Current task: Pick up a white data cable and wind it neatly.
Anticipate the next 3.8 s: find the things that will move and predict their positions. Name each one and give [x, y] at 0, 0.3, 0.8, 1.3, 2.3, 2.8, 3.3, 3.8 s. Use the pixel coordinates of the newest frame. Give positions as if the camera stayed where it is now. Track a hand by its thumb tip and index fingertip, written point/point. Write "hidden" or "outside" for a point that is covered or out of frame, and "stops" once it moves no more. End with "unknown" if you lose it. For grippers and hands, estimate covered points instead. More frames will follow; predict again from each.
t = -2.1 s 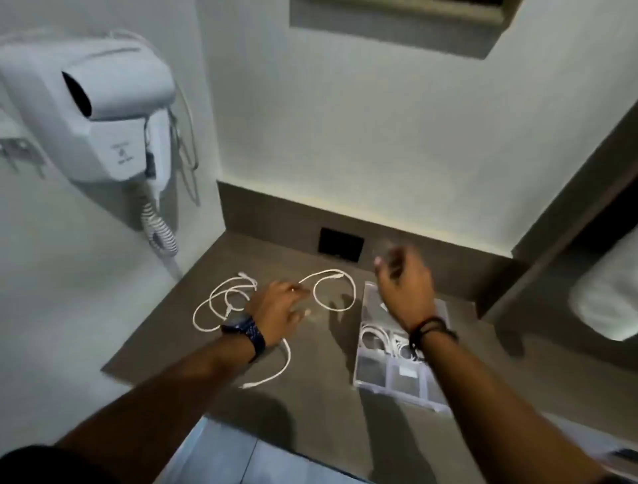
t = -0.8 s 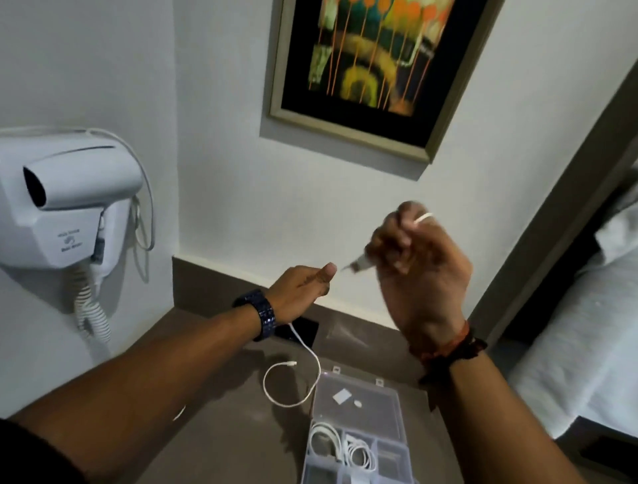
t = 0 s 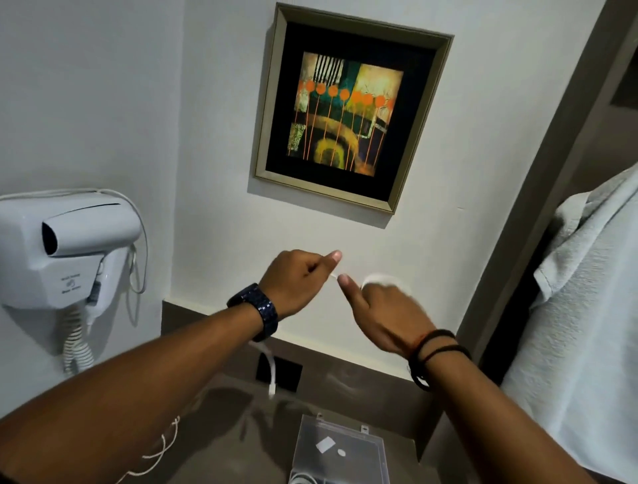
white data cable: [349, 289] [373, 252] [360, 281] [375, 309] [385, 315] [381, 329] [380, 340] [360, 372]
left hand: [338, 252]/[311, 287] [339, 265]/[310, 300] [332, 264]/[318, 301] [337, 290]/[317, 309] [365, 323]/[372, 313] [357, 312]/[371, 323] [357, 322]/[356, 310] [348, 384]/[340, 357]
right hand: [340, 275]/[369, 314] [444, 193]/[412, 215] [382, 244]/[366, 299] [347, 302]/[377, 346] [386, 286]/[410, 328] [380, 288]/[365, 330] [389, 338]/[378, 334] [375, 370]/[367, 355]

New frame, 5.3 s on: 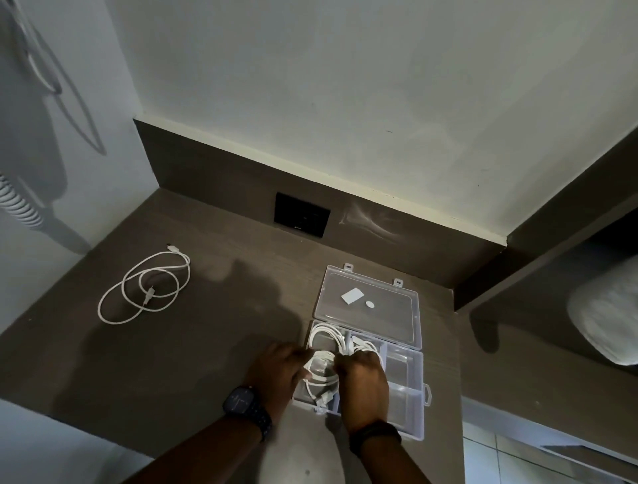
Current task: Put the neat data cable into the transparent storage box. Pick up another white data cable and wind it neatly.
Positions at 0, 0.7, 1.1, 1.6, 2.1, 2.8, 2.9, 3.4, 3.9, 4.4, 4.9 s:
white data cable: [322, 374] [318, 390] [317, 392] [324, 379] stops
white data cable: [147, 286] [147, 286] [147, 286] [147, 286] [123, 272] [126, 253] [133, 198] outside outside outside hidden
left hand: [312, 377]/[314, 360] [297, 386]/[293, 389] [304, 398]/[299, 384] [145, 324]/[141, 317] [95, 326]/[95, 329] [190, 112]/[170, 155] outside/[189, 95] outside outside outside/[332, 53] outside/[339, 31]
right hand: [337, 389]/[333, 382] [344, 421]/[341, 405] [331, 405]/[340, 402] [230, 326]/[233, 330] [136, 302]/[124, 297] [209, 152]/[245, 238] [186, 158]/[271, 218] unknown

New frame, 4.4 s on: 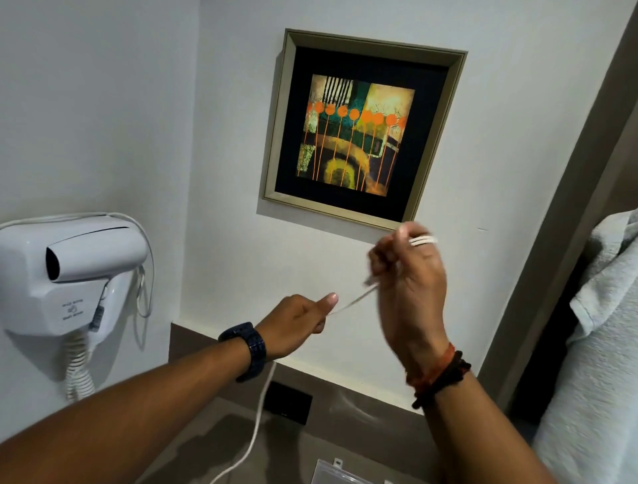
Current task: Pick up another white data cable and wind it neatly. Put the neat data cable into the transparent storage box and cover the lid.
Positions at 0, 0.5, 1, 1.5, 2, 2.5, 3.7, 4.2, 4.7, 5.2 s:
white data cable: [354, 299] [359, 274] [343, 328] [371, 293] [325, 329] [355, 343] [375, 409] [381, 475] outside outside
left hand: [337, 294]/[305, 329] [328, 285]/[307, 320] [312, 263]/[300, 302] [325, 313]/[314, 335] [313, 308]/[331, 307] [331, 336]/[348, 329] [352, 390]/[340, 386] outside/[359, 462] outside outside
right hand: [396, 234]/[394, 239] [387, 223]/[374, 251] [339, 296]/[349, 361] [333, 289]/[368, 325] [318, 295]/[338, 349] [352, 310]/[380, 353] [389, 404]/[381, 411] [399, 473]/[398, 458] outside outside

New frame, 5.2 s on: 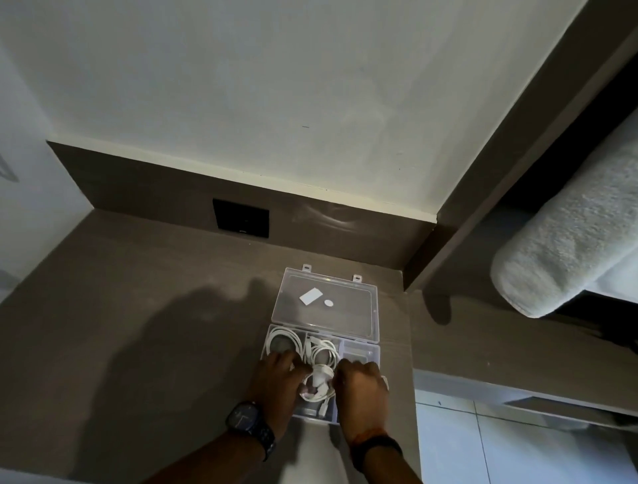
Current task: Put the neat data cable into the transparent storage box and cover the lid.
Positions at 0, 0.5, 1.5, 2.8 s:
white data cable: [317, 384] [315, 397] [316, 355] [316, 355]
transparent storage box with hinged lid: [324, 342] [324, 342] [323, 323] [319, 336]
left hand: [300, 417]/[307, 392] [290, 407]/[292, 395] [300, 267]/[292, 258] [277, 395]/[284, 374]
right hand: [338, 404]/[336, 395] [324, 424]/[330, 414] [369, 288]/[378, 278] [327, 382]/[340, 363]

